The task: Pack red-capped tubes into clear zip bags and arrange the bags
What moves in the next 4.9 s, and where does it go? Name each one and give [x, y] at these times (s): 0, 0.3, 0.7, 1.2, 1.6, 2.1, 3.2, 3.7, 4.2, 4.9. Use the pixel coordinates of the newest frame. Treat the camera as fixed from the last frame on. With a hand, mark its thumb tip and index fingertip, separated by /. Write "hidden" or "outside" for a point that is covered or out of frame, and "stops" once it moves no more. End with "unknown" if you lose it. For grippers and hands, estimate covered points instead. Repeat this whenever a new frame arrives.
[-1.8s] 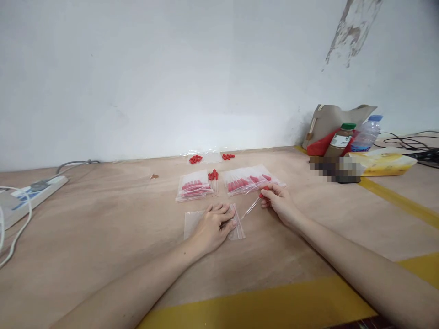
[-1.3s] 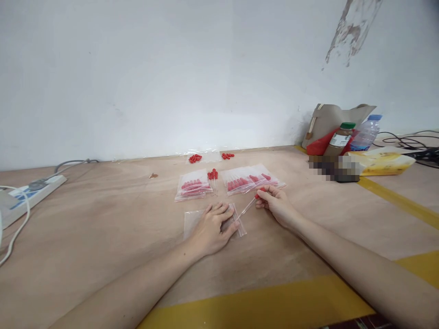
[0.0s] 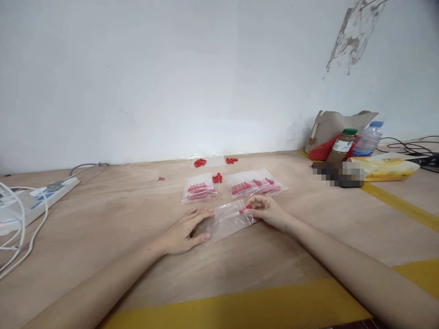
red-capped tube: [237, 214] [231, 228] stops
red-capped tube: [218, 180] [218, 180] [218, 180] [217, 183] [254, 180] [253, 207] [230, 223] stops
red-capped tube: [222, 186] [222, 186] [222, 186] [222, 186] [222, 186] [222, 186] [222, 186] [224, 185] [236, 190] [260, 199]
left hand: [208, 236]/[215, 215] [209, 234]/[214, 220] [206, 227]/[213, 209] [207, 230]/[215, 220] stops
right hand: [246, 212]/[248, 209] [243, 218]/[239, 221] [243, 186]/[242, 186] [216, 176]/[219, 178] [257, 162]/[259, 166] [262, 190]/[265, 196] [250, 208]/[250, 210] [222, 182]/[223, 175] unknown

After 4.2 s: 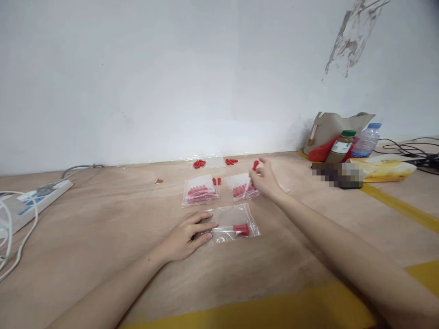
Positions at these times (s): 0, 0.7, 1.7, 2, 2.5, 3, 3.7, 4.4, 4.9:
red-capped tube: [238, 192] [263, 202] [236, 219] [231, 223] stops
red-capped tube: [219, 187] [219, 187] [219, 187] [219, 187] [219, 186] [236, 175] [255, 201] [232, 216] [231, 219]
left hand: [210, 236]/[219, 224] [210, 235]/[218, 219] [211, 234]/[217, 216] [211, 234]/[218, 218] stops

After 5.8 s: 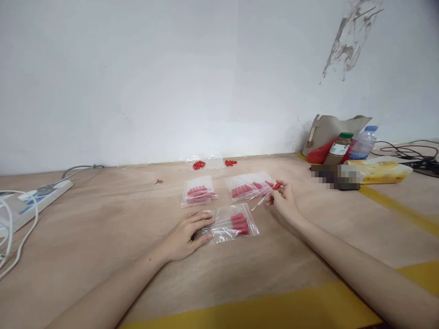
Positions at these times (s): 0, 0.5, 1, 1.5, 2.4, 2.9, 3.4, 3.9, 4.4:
clear zip bag: [232, 223] [232, 223] [231, 223] [233, 226] [226, 207] [221, 205] [223, 200] stops
red-capped tube: [268, 195] [245, 207] [231, 213] [230, 217] hidden hidden hidden hidden hidden
stack of filled zip bags: [199, 192] [199, 192] [199, 192] [199, 192] [183, 191] [181, 195] stops
left hand: [210, 235]/[217, 221] [211, 236]/[216, 218] [211, 236]/[218, 218] [209, 234]/[216, 221] [201, 201]/[203, 199] [227, 222]/[226, 203] [217, 216]/[222, 207] [210, 209]/[213, 207] [210, 208]/[207, 211]
right hand: [269, 192]/[276, 183] [251, 205]/[256, 202] [241, 209]/[240, 210] [242, 210]/[245, 209] [243, 203]/[237, 198] [240, 195]/[235, 194] [245, 212]/[239, 203] [236, 204]/[238, 207] [238, 203]/[242, 208]

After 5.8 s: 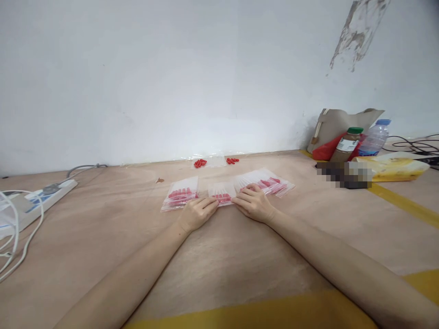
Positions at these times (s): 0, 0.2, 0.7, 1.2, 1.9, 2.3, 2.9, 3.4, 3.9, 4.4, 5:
clear zip bag: [222, 195] [222, 193] [222, 193] [223, 193] [224, 192] [219, 190] [206, 189] [203, 188] stops
zip bag of red-capped tubes: [246, 182] [246, 182] [246, 182] [246, 182] [246, 182] [246, 182] [245, 186] [232, 193] [233, 188] stops
left hand: [217, 205]/[219, 204] [222, 204]/[224, 203] [226, 205]/[226, 205] [219, 205]/[224, 204] [214, 201]/[215, 201] [223, 210]/[224, 198] [215, 204]/[214, 199] [228, 213]/[230, 203] [221, 198]/[222, 202] [222, 199]/[220, 205] [226, 201]/[223, 207]
right hand: [236, 201]/[234, 201] [234, 200]/[234, 203] [233, 201]/[231, 204] [234, 201]/[231, 203] [237, 197]/[233, 201] [235, 202]/[225, 197] [252, 194]/[242, 195] [246, 197]/[238, 195] [248, 195]/[246, 197] [244, 195]/[243, 196] [231, 200]/[233, 204]

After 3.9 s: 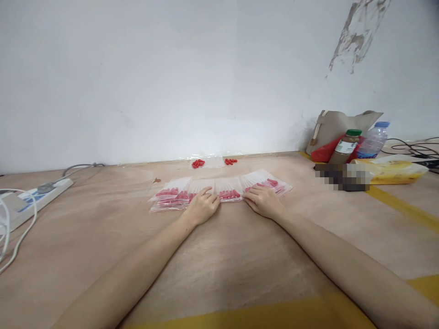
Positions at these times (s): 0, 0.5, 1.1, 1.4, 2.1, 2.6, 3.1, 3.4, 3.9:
zip bag of red-capped tubes: [229, 190] [228, 190] [228, 188] [228, 191] [224, 191] [202, 193] [198, 192] stops
zip bag of red-capped tubes: [256, 180] [256, 180] [256, 180] [256, 180] [256, 180] [253, 186] [235, 189] stops
left hand: [218, 200]/[219, 204] [219, 200]/[216, 206] [223, 203]/[220, 209] [221, 201]/[220, 206] [217, 199]/[230, 194] [193, 205]/[204, 198] [235, 210]/[234, 202] [231, 206]/[230, 206] [230, 204]/[229, 206]
right hand: [245, 197]/[244, 199] [242, 197]/[240, 198] [228, 201]/[230, 205] [241, 197]/[241, 201] [244, 205]/[242, 201] [259, 198]/[250, 195] [241, 205]/[233, 199] [250, 200]/[240, 195] [240, 198]/[239, 198]

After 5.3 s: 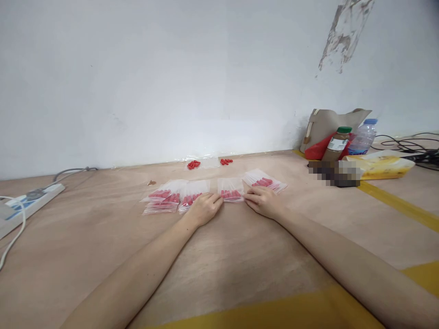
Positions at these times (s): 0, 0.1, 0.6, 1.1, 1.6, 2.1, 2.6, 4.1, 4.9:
zip bag of red-capped tubes: [231, 190] [231, 190] [230, 191] [228, 188] [229, 191] [231, 190] [223, 188] [194, 191] [194, 191]
zip bag of red-capped tubes: [259, 180] [259, 180] [259, 180] [259, 180] [259, 180] [259, 180] [258, 180] [223, 192] [224, 190]
left hand: [220, 201]/[222, 202] [220, 201]/[223, 200] [222, 200]/[222, 202] [223, 202]/[224, 203] [223, 203]/[225, 206] [224, 202]/[225, 203] [206, 195]/[220, 185] [218, 202]/[218, 204] [216, 202]/[215, 206]
right hand: [247, 199]/[242, 198] [248, 197]/[244, 198] [243, 199]/[239, 197] [228, 200]/[228, 201] [238, 200]/[238, 201] [252, 194]/[252, 197] [257, 203]/[253, 191] [230, 198]/[227, 200] [232, 200]/[231, 202]

